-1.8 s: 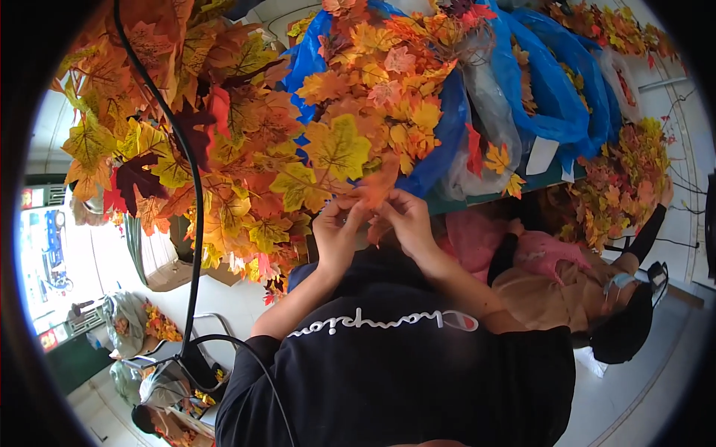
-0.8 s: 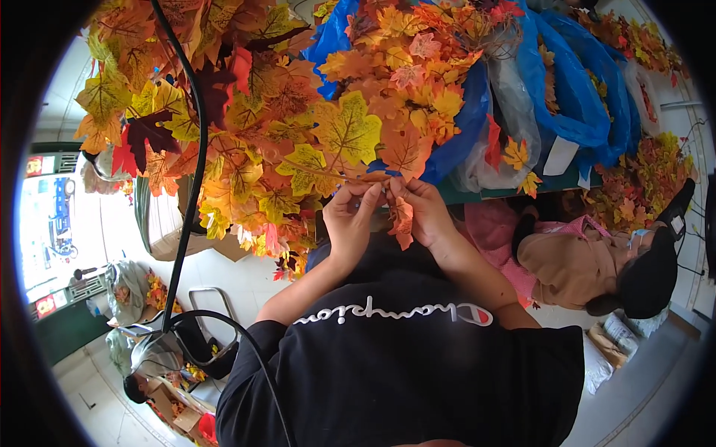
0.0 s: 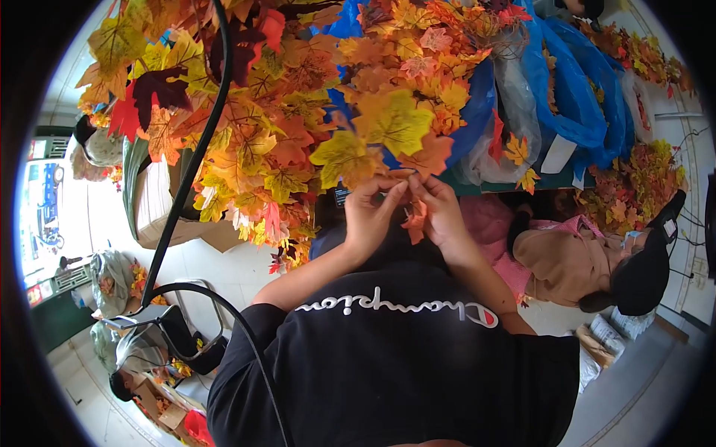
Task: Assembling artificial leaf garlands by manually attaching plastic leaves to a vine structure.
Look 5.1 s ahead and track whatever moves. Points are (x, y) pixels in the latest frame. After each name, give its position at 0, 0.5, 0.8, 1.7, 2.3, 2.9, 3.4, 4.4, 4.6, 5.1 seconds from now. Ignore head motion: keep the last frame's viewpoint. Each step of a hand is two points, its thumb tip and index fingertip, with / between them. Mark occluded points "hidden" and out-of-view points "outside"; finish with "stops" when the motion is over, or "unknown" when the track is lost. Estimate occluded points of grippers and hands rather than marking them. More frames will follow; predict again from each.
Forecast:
artificial maple leaf garland vine: (375, 140) (420, 142) (411, 139) (408, 125) (334, 153) (313, 142) (320, 134) (322, 133) (328, 124) (341, 113)
salmon-orange leaf sprig: (423, 184) (453, 198) (447, 199) (430, 181) (391, 177) (355, 165) (362, 159) (365, 159) (372, 134) (384, 121)
yellow-green leaf sprig: hidden hidden hidden hidden hidden hidden hidden (414, 111) (405, 169) (415, 173)
left hand: (402, 186)/(403, 186) (429, 190)/(429, 191) (423, 190)/(423, 191) (407, 193)/(406, 179) (370, 189)/(375, 191) (335, 188)/(341, 191) (343, 182)/(349, 186) (352, 179)/(358, 176) (366, 163)/(372, 162) (384, 168)/(386, 164)
right hand: (415, 179)/(407, 182) (446, 190)/(431, 188) (440, 189)/(427, 188) (422, 175)/(415, 175) (389, 166)/(379, 166) (399, 121)/(398, 116) (389, 119)/(389, 111) (419, 124)/(417, 113) (397, 163)/(393, 155) (406, 160)/(395, 158)

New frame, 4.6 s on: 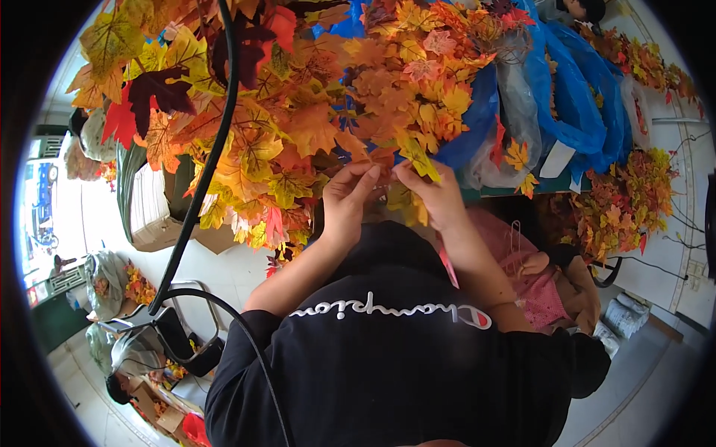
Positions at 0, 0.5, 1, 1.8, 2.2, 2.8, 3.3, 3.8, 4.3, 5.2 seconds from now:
artificial maple leaf garland vine: (333, 129) (347, 118) (341, 118) (373, 115) (389, 113) (389, 116) (395, 118) (413, 124) (406, 126) (415, 131)
salmon-orange leaf sprig: (378, 140) (391, 127) (385, 128) hidden hidden hidden hidden hidden hidden hidden
yellow-green leaf sprig: (412, 177) (421, 181) (417, 180) (430, 187) (444, 192) (434, 189) (430, 190) (427, 196) (434, 198) (437, 185)
left hand: (372, 170)/(378, 169) (391, 176)/(393, 171) (387, 179)/(390, 174) (407, 183)/(407, 173) (414, 187)/(416, 178) (407, 177)/(412, 173) (407, 180)/(412, 173) (407, 184)/(411, 178) (407, 184)/(412, 180) (402, 199)/(415, 206)
right hand: (404, 171)/(400, 162) (413, 168)/(401, 165) (409, 166)/(395, 170) (424, 172)/(411, 173) (428, 187)/(422, 179) (427, 181)/(417, 181) (423, 182)/(414, 181) (418, 180)/(408, 182) (424, 192)/(424, 181) (427, 171)/(419, 178)

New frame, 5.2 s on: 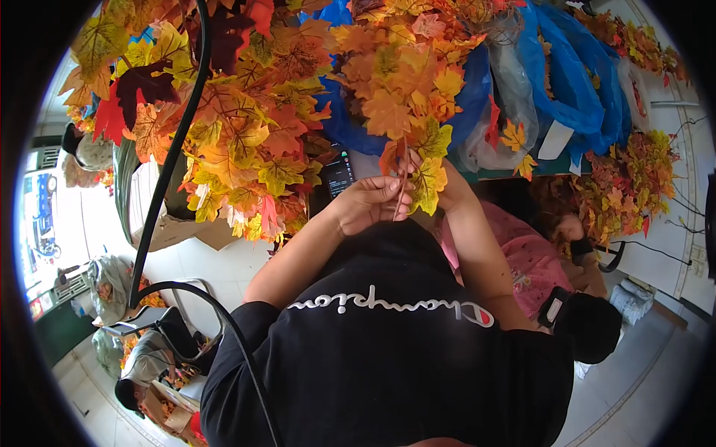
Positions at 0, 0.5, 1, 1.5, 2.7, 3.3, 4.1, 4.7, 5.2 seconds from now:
artificial maple leaf garland vine: (403, 112) (382, 116) (371, 170) (461, 181) (414, 184) (441, 178) (454, 175) (437, 189) (479, 195)
yellow-green leaf sprig: (428, 165) (422, 182) (315, 198) (406, 209) (405, 203) (406, 200) (404, 196) (414, 198) (430, 201)
left hand: (393, 181)/(406, 188) (400, 185)/(400, 191) (342, 234)/(341, 224) (392, 236)/(395, 221) (418, 236)/(428, 220) (415, 230)/(426, 216) (413, 238)/(414, 224) (414, 250)/(425, 225) (417, 250)/(435, 232)
right hand: (417, 151)/(410, 159) (418, 128)/(412, 123) (375, 67)/(374, 63) (366, 86)/(363, 82) (339, 82)/(345, 75) (352, 70)/(351, 70) (352, 77)/(350, 65) (352, 95)/(352, 88) (376, 45)/(378, 48)

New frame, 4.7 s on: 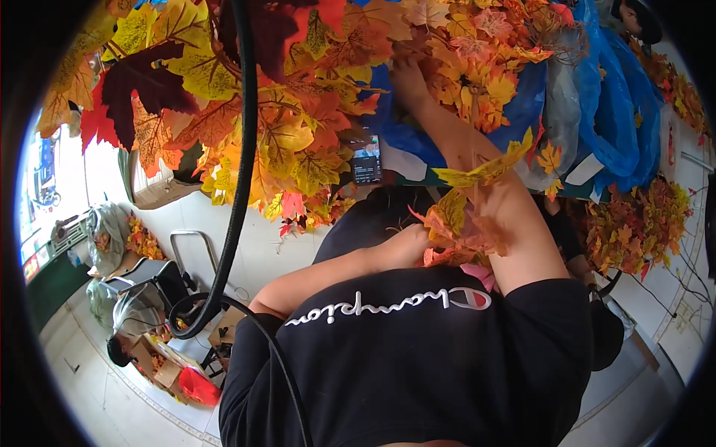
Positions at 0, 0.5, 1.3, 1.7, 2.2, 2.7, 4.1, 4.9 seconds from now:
artificial maple leaf garland vine: (472, 210) (512, 228) (496, 185) (509, 212) (401, 105) (441, 109) (466, 124) (469, 124)
yellow-green leaf sprig: (447, 215) (463, 221) (448, 199) (460, 208) (449, 140) (470, 156) hidden hidden
golden-orange leaf sprig: hidden hidden hidden hidden (540, 127) (453, 200) (464, 198) (471, 200)
left hand: (438, 266)/(453, 243) (441, 267)/(462, 253) (455, 257)/(459, 242) (460, 261)/(465, 245) (434, 162)/(436, 159) (452, 176)/(453, 176) (460, 188)/(462, 184) (458, 199)/(460, 199)
right hand: (393, 79)/(394, 71) (435, 34)/(435, 37) (415, 69)/(408, 63) (449, 34)/(446, 29) (546, 114)/(548, 103) (462, 191)/(477, 180) (469, 199)/(482, 185) (486, 178)/(493, 166)

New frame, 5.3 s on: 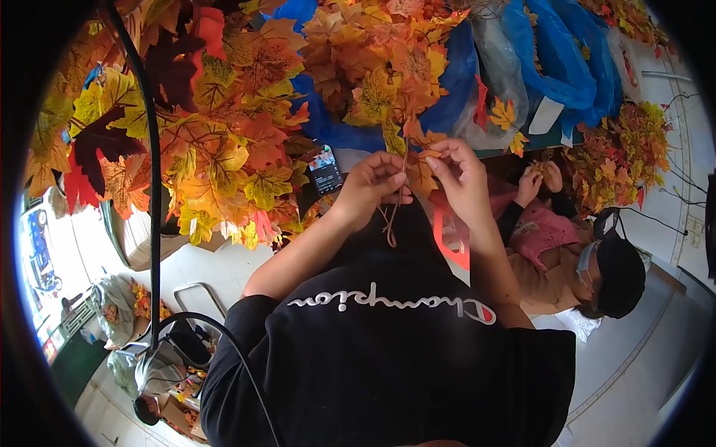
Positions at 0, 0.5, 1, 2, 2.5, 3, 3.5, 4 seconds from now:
artificial maple leaf garland vine: (397, 101) (394, 100) (357, 81) (356, 93) (369, 98) (385, 92) (379, 81) (393, 81)
golden-orange leaf sprig: (425, 159) (418, 133) (403, 119) (390, 122) (384, 125) (396, 123) (394, 109) (424, 102)
red and burgundy leaf sprig: hidden hidden hidden hidden hidden (514, 57) (473, 118) (450, 150)
left hand: (403, 177)/(404, 166) (399, 185)/(399, 163) (384, 165)/(388, 167) (367, 144)/(376, 150) (369, 144)/(375, 145) (387, 143)/(391, 144) (381, 130)/(384, 125) (412, 127)/(417, 126)
right hand: (430, 161)/(433, 151) (419, 168)/(411, 153) (402, 159)/(398, 138) (462, 113)/(456, 107) (488, 76)/(492, 80) (527, 68)/(529, 70) (482, 102)/(480, 93) (435, 139)/(429, 146)

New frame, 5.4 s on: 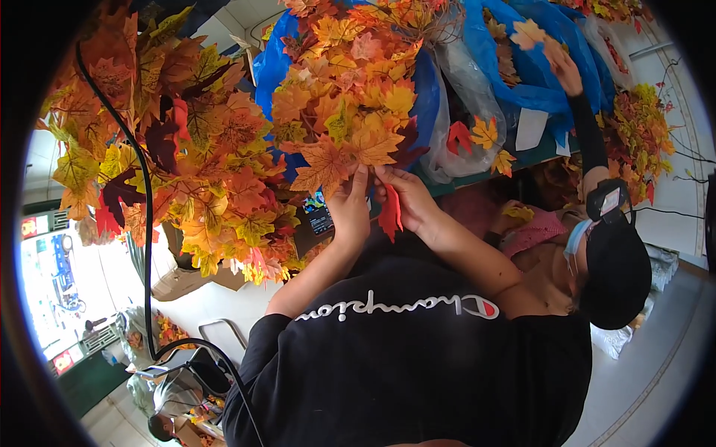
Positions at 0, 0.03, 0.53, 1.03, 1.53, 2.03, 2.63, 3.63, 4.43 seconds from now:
artificial maple leaf garland vine: (339, 134) (340, 134) (344, 139) (350, 132) (359, 125) (366, 136) (355, 134) (345, 125) (352, 121)
golden-orange leaf sprig: (373, 143) (374, 143) (373, 154) (381, 148) (393, 129) (422, 150) hidden hidden hidden
red and burgundy leaf sprig: (394, 184) (395, 184) (385, 197) (392, 191) (413, 185) (417, 193) hidden hidden hidden
yellow-green leaf sprig: hidden hidden hidden hidden hidden hidden hidden (398, 198) (396, 215)
left hand: (362, 168)/(363, 164) (363, 168)/(365, 164) (361, 172)/(362, 168) (367, 170)/(369, 170) (371, 177)/(384, 175) (394, 199)/(400, 202) (389, 203)/(395, 209) (374, 174)/(382, 175) (377, 177)/(382, 177)
right hand: (383, 167)/(376, 172) (383, 167)/(376, 172) (376, 170)/(369, 173) (383, 168)/(375, 171) (394, 156)/(393, 166) (410, 166)/(404, 170) (317, 150)/(320, 149) (407, 176)/(408, 175) (394, 190)/(398, 188)

